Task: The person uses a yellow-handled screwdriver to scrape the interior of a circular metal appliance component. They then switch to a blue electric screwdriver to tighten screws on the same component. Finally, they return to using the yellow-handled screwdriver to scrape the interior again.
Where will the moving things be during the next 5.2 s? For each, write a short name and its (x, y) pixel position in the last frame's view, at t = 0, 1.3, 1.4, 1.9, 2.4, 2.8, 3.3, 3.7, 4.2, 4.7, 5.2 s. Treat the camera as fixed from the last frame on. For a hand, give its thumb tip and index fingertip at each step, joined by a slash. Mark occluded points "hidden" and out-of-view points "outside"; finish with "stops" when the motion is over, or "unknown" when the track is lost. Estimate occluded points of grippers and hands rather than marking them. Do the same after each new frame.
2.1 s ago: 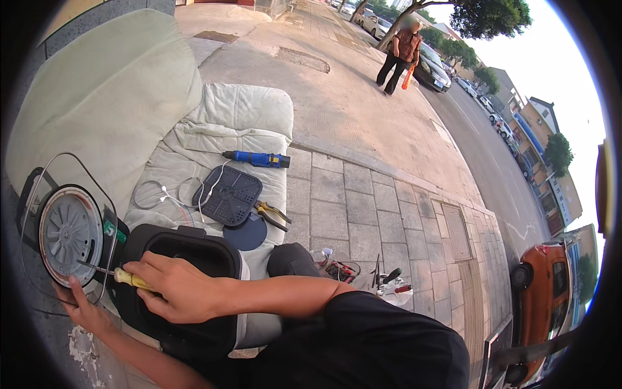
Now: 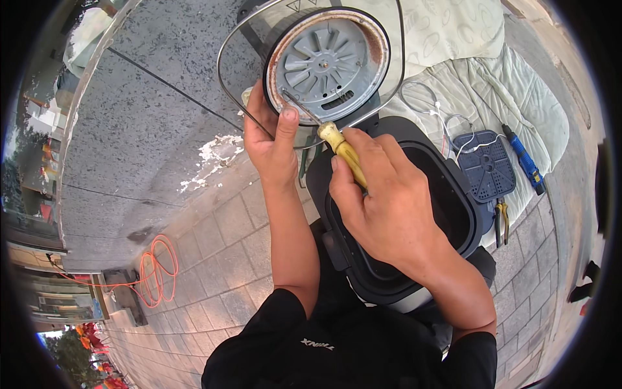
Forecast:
yellow-handled screwdriver: (329, 134) (333, 135) (331, 132) (323, 139) (324, 129) (324, 138) (331, 132) (322, 136) (328, 141) (402, 129) (438, 124)
left hand: (293, 108)/(264, 82) (296, 108)/(268, 80) (295, 107)/(268, 80) (297, 108)/(268, 79) (299, 106)/(271, 77) (299, 108)/(270, 80) (300, 108)/(271, 79) (300, 105)/(270, 77) (302, 108)/(270, 79) (255, 82)/(225, 53) (341, 19)/(310, 10)
right hand: (343, 170)/(353, 135) (347, 138)/(338, 149) (348, 142)/(347, 144) (331, 157)/(338, 138) (345, 164)/(343, 133) (335, 167)/(342, 143) (346, 146)/(346, 155) (331, 156)/(344, 154) (334, 157)/(348, 153) (417, 158)/(415, 133) (465, 146)/(454, 113)

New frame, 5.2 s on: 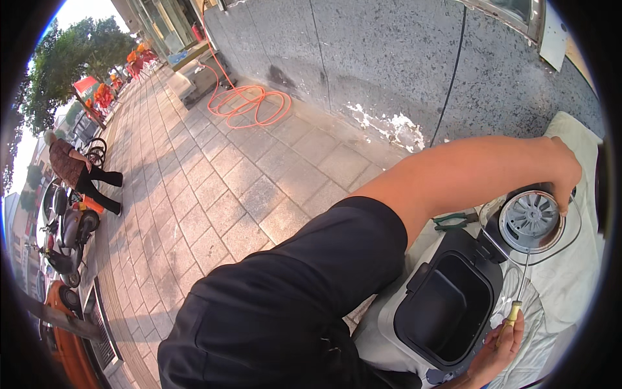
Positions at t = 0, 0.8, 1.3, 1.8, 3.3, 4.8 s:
yellow-handled screwdriver: (516, 304) (525, 300) (528, 303) (548, 270) (552, 260) (550, 254)
left hand: (557, 217)/(555, 190) (562, 224)/(564, 209) (557, 209)/(556, 190) (556, 201)/(568, 178) (561, 205)/(565, 187) (561, 210)/(565, 192)
right hand: (511, 327)/(523, 311) (525, 331)/(529, 314) (519, 331)/(529, 314) (537, 290)/(548, 284) (544, 274)/(553, 268) (536, 269)/(545, 266)

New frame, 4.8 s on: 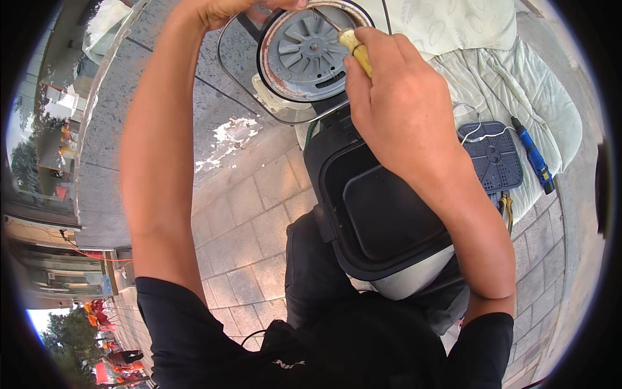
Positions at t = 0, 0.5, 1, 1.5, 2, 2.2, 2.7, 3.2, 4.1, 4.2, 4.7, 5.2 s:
yellow-handled screwdriver: (347, 38) (346, 42) (342, 47) (390, 61) (404, 58) (396, 64) (399, 61) (396, 62) (387, 61) stops
air fryer lid with round metal fan housing: (313, 47) (311, 48) (306, 55) (311, 47) (332, 41) (317, 46) stops
left hand: (307, 2)/outside (307, 2)/outside (311, 2)/outside (299, 4)/outside (377, 10)/outside (356, 21)/(329, 1) (353, 22)/(330, 10) (358, 24)/(336, 15) (357, 25)/(334, 10) (359, 24)/(336, 7) (355, 22)/(331, 4) (356, 21)/(333, 1)
right hand: (364, 68)/(365, 51) (377, 79)/(375, 62) (361, 62)/(374, 69) (398, 82)/(411, 78) (403, 77)/(414, 76) (394, 83)/(405, 84) (395, 81)/(406, 82) (393, 81)/(404, 83) (390, 99)/(390, 74) (391, 99)/(392, 74) (393, 97)/(396, 80) (398, 91)/(395, 72)

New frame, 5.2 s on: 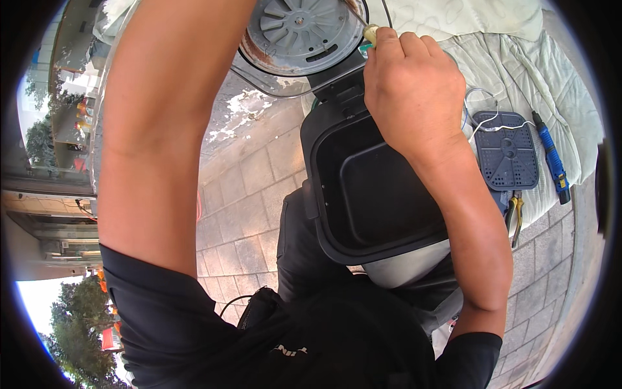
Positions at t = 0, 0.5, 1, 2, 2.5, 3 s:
yellow-handled screwdriver: (370, 33) (380, 41) (399, 161) (356, 143) stops
air fryer lid with round metal fan housing: (299, 20) (300, 19) (299, 34) (288, 22) stops
left hand: outside outside (159, 75)/(158, 62) (277, 75)/(270, 38) stops
right hand: (391, 66)/(387, 45) (390, 60)/(401, 60) (417, 177)/(415, 154) (327, 32)/(323, 15) (322, 27)/(316, 16) (319, 32)/(316, 16)

